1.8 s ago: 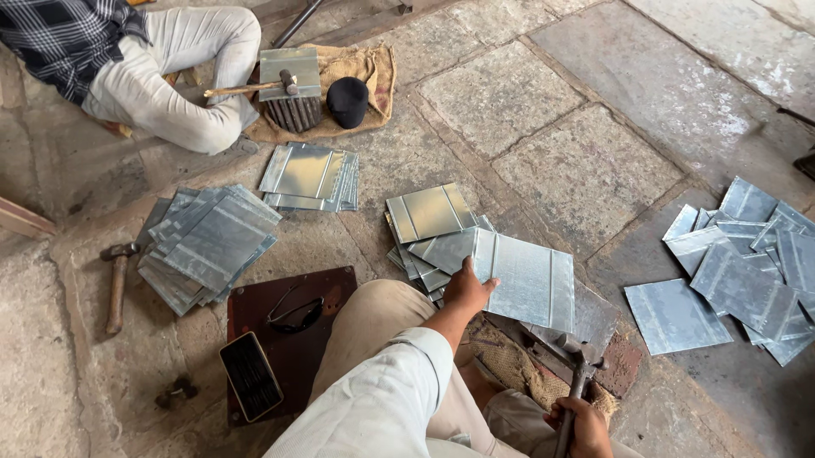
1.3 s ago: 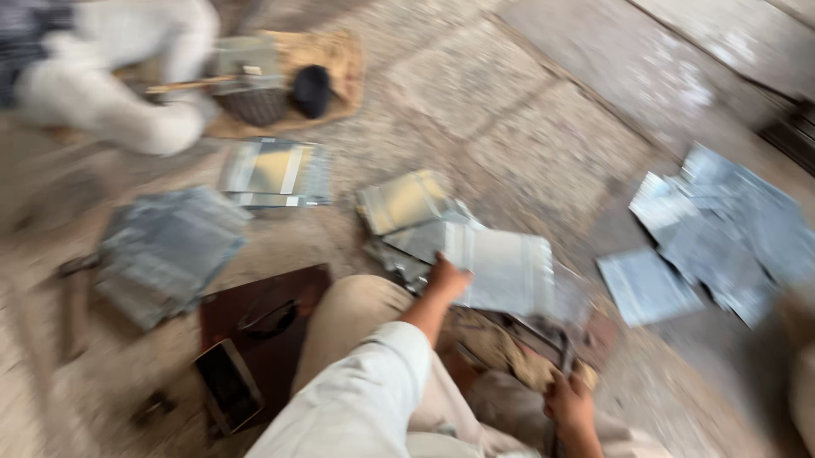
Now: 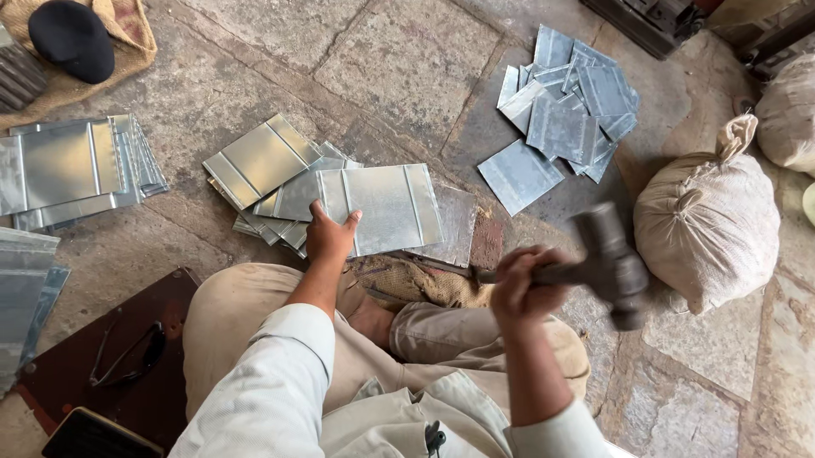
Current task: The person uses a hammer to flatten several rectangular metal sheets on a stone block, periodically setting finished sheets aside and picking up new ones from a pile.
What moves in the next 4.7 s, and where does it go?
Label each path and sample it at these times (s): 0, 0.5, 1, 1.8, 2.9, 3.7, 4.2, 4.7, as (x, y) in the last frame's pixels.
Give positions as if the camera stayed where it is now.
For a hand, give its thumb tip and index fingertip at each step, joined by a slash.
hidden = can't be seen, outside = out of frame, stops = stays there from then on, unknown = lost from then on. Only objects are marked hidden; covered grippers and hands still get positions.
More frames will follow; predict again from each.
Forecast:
metal-handled hammer: (586, 271) (567, 220) (466, 237) (548, 213) (477, 263) (449, 242) (533, 291) (644, 245)
ribbed rectangular metal sheet: (379, 209) (382, 210) (383, 212) (384, 211) (387, 214) (386, 214) (390, 217) (391, 223)
right hand: (519, 262)/(535, 261) (540, 253)/(523, 250) (471, 262)/(462, 276) (557, 243)/(533, 238) (473, 273)/(463, 283) (458, 260)/(456, 276) (517, 304)/(502, 284) (592, 273)/(566, 256)

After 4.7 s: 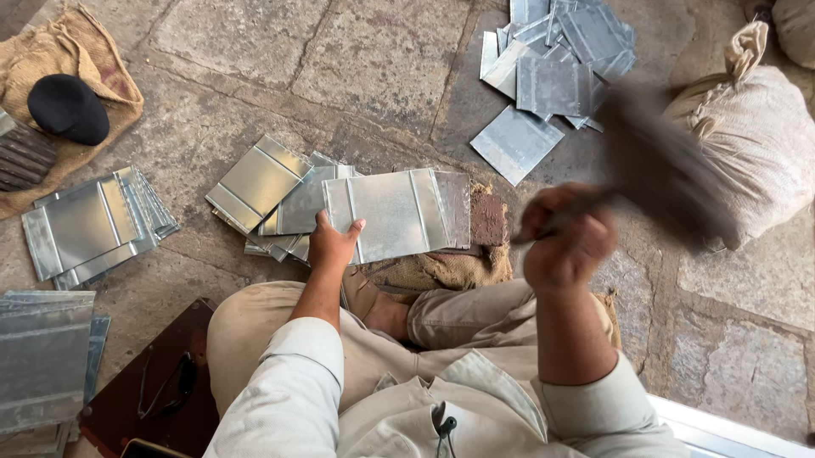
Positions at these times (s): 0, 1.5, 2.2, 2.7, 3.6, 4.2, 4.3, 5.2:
metal-handled hammer: (618, 188) (710, 301) (700, 296) (536, 127) (676, 287) (665, 174) (621, 281) (456, 212)
right hand: (568, 229)/(543, 216) (619, 276)/(586, 250) (568, 251)/(536, 244) (525, 200)/(513, 200) (579, 261)/(553, 237) (603, 211)/(593, 186) (543, 252)/(529, 237) (463, 237)/(459, 233)

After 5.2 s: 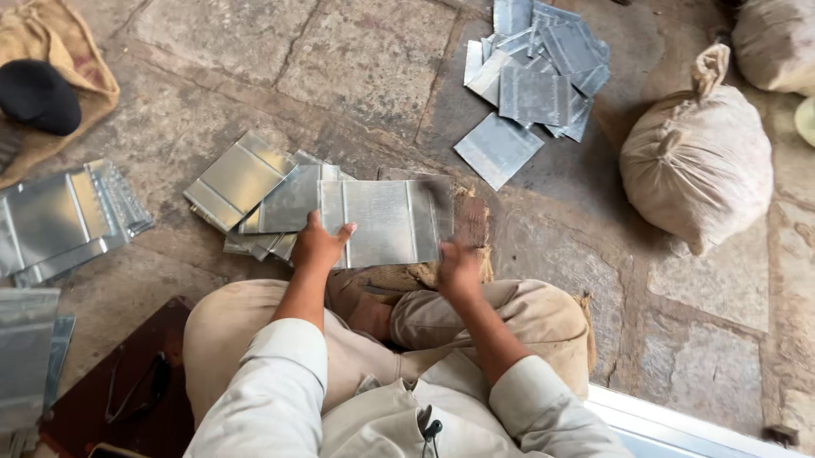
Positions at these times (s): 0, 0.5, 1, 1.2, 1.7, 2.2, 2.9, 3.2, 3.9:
metal-handled hammer: (442, 219) (686, 271) (555, 117) (647, 250) (515, 139) (434, 206) (445, 199) (623, 121) (576, 138)
right hand: (449, 243)/(445, 239) (581, 259)/(568, 225) (542, 190)/(520, 200) (563, 255)/(548, 225) (501, 207)/(492, 211) (448, 234)/(450, 245) (449, 229)/(447, 245) (569, 191)/(546, 173) (532, 199)/(512, 185)

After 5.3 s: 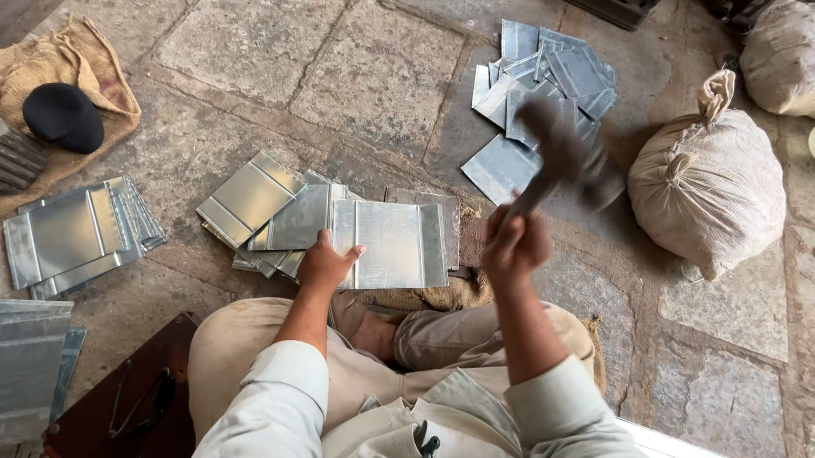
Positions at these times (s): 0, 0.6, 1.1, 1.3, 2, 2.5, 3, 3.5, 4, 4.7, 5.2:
metal-handled hammer: (550, 176) (508, 151) (449, 213) (453, 203) (456, 221) (479, 219) (531, 168) (496, 166) (467, 218) (484, 200) (444, 243)
ribbed rectangular metal sheet: (388, 244) (392, 243) (390, 245) (385, 239) (376, 236) (374, 230) (374, 229) (372, 228) (372, 229) (368, 225) (366, 226)
left hand: (365, 247)/(326, 233) (367, 246)/(328, 232) (364, 248)/(328, 233) (352, 236)/(326, 229) (335, 231)/(328, 228) (332, 227)/(327, 225) (332, 225)/(329, 222) (330, 225)/(327, 224) (329, 224)/(326, 223) stops
right hand: (516, 227)/(500, 228) (493, 213)/(484, 211) (457, 243)/(458, 237) (462, 233)/(465, 228) (467, 252)/(468, 253) (475, 247)/(472, 251) (513, 228)/(510, 219) (498, 225)/(500, 217) (470, 252)/(472, 255) (489, 242)/(488, 243) (456, 267)/(459, 272)

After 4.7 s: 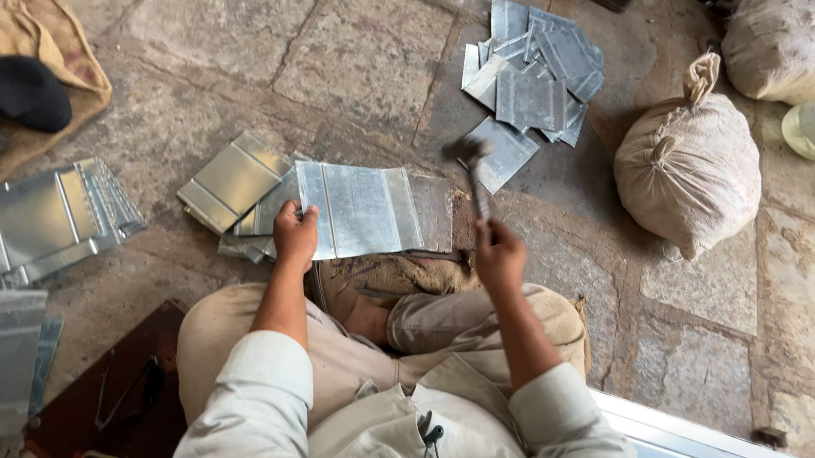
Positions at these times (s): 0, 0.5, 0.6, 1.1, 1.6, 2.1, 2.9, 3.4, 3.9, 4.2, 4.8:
metal-handled hammer: (478, 184) (436, 229) (452, 202) (436, 225) (444, 226) (475, 215) (481, 204) (453, 211) (448, 221) (449, 226) (436, 205)
right hand: (481, 227)/(480, 228) (448, 252)/(452, 257) (458, 240)/(462, 244) (444, 255)/(450, 261) (455, 253)/(455, 250) (475, 251)/(468, 258) (488, 245)/(483, 245) (460, 247)/(460, 249) (456, 252)/(458, 246) (456, 256)/(458, 259) (451, 234)/(450, 236)

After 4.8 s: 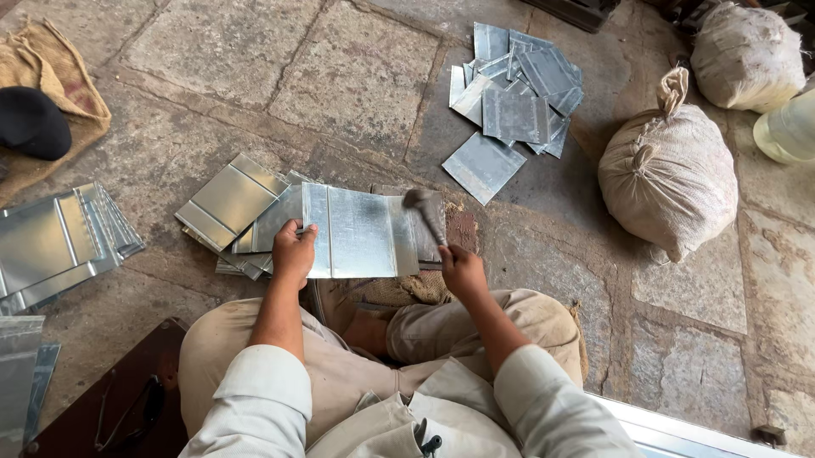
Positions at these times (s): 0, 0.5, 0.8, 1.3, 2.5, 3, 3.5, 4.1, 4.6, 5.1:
metal-handled hammer: (427, 221) (430, 216) (445, 225) (475, 268) (465, 277) (472, 232) (442, 250) (479, 254) (540, 230) (543, 201)
ribbed rectangular metal sheet: (359, 233) (360, 238) (358, 234) (355, 238) (378, 247) (356, 227) (357, 226) (359, 228) stops
left hand: (316, 229)/(315, 230) (316, 229)/(314, 231) (312, 228)/(310, 229) (312, 242)/(306, 244) (334, 250)/(311, 252) (335, 233)/(303, 248) (339, 232)/(307, 247) (339, 231)/(297, 231) stops
right hand: (442, 249)/(441, 251) (443, 241)/(447, 248) (449, 249)/(453, 254) (465, 278)/(467, 285) (459, 277)/(458, 281) (474, 271)/(475, 262) (461, 277)/(458, 281) (470, 274)/(470, 264) (493, 261)/(488, 265) (509, 249)/(508, 242)

